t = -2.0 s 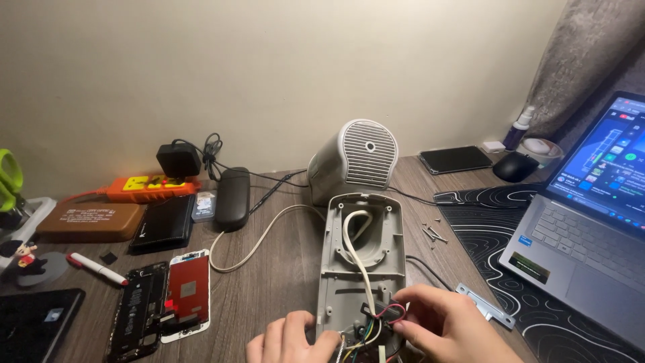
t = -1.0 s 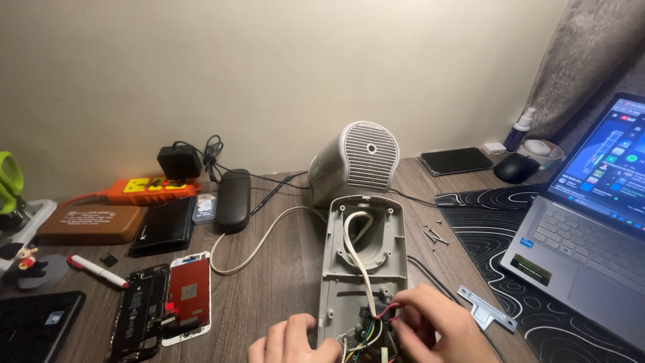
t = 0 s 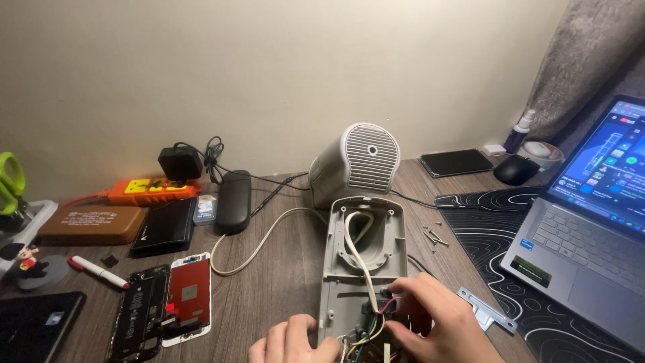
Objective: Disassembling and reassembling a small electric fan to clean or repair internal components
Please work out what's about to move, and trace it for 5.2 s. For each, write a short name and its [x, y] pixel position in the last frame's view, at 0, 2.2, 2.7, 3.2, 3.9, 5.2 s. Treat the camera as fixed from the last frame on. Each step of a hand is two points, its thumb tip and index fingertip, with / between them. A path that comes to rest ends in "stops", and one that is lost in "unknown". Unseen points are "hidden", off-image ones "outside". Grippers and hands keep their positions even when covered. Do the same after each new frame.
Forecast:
circuit board with colored wires: [371, 338] [379, 347] [376, 350] [376, 348] [369, 350] [379, 349]
left hand: [323, 351]/[317, 348] [376, 357]/[336, 357] outside/[336, 362] outside/[337, 359] [367, 361]/[335, 355] [349, 332]/[360, 343]

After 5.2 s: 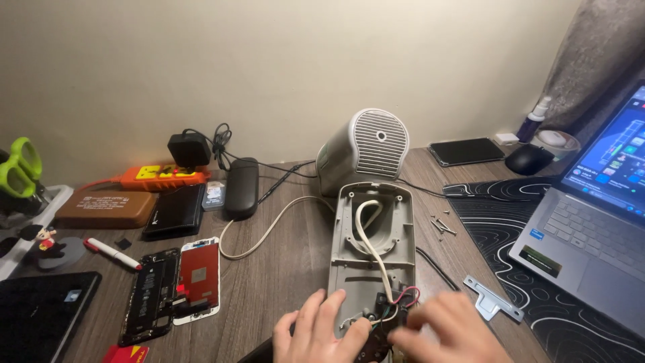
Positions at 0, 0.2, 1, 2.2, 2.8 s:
left hand: [351, 313]/[362, 324] [382, 351]/[360, 322] [380, 353]/[357, 325] [381, 357]/[357, 323] [360, 332]/[366, 345]
right hand: [394, 344]/[405, 335] [389, 349]/[378, 335] [390, 345]/[380, 334] [375, 314]/[373, 309] [378, 305]/[383, 311]

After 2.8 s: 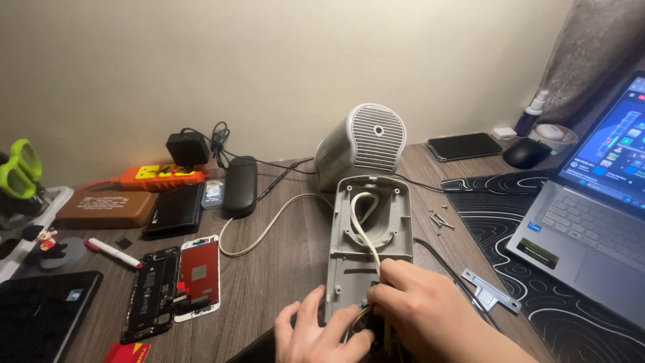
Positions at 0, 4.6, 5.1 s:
circuit board with colored wires: [373, 327] [377, 313] [383, 312]
left hand: [357, 325]/[363, 338] [349, 307]/[358, 310] [340, 304]/[360, 308]

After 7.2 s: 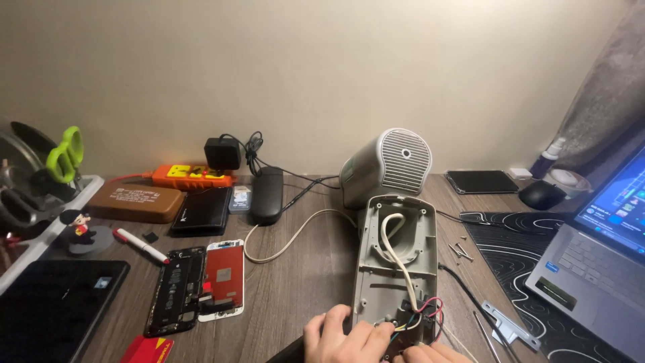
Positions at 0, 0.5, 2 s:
circuit board with colored wires: [406, 333] [403, 336] [390, 337]
left hand: [378, 323]/[386, 326] [390, 352]/[378, 325] [355, 356]/[366, 339]

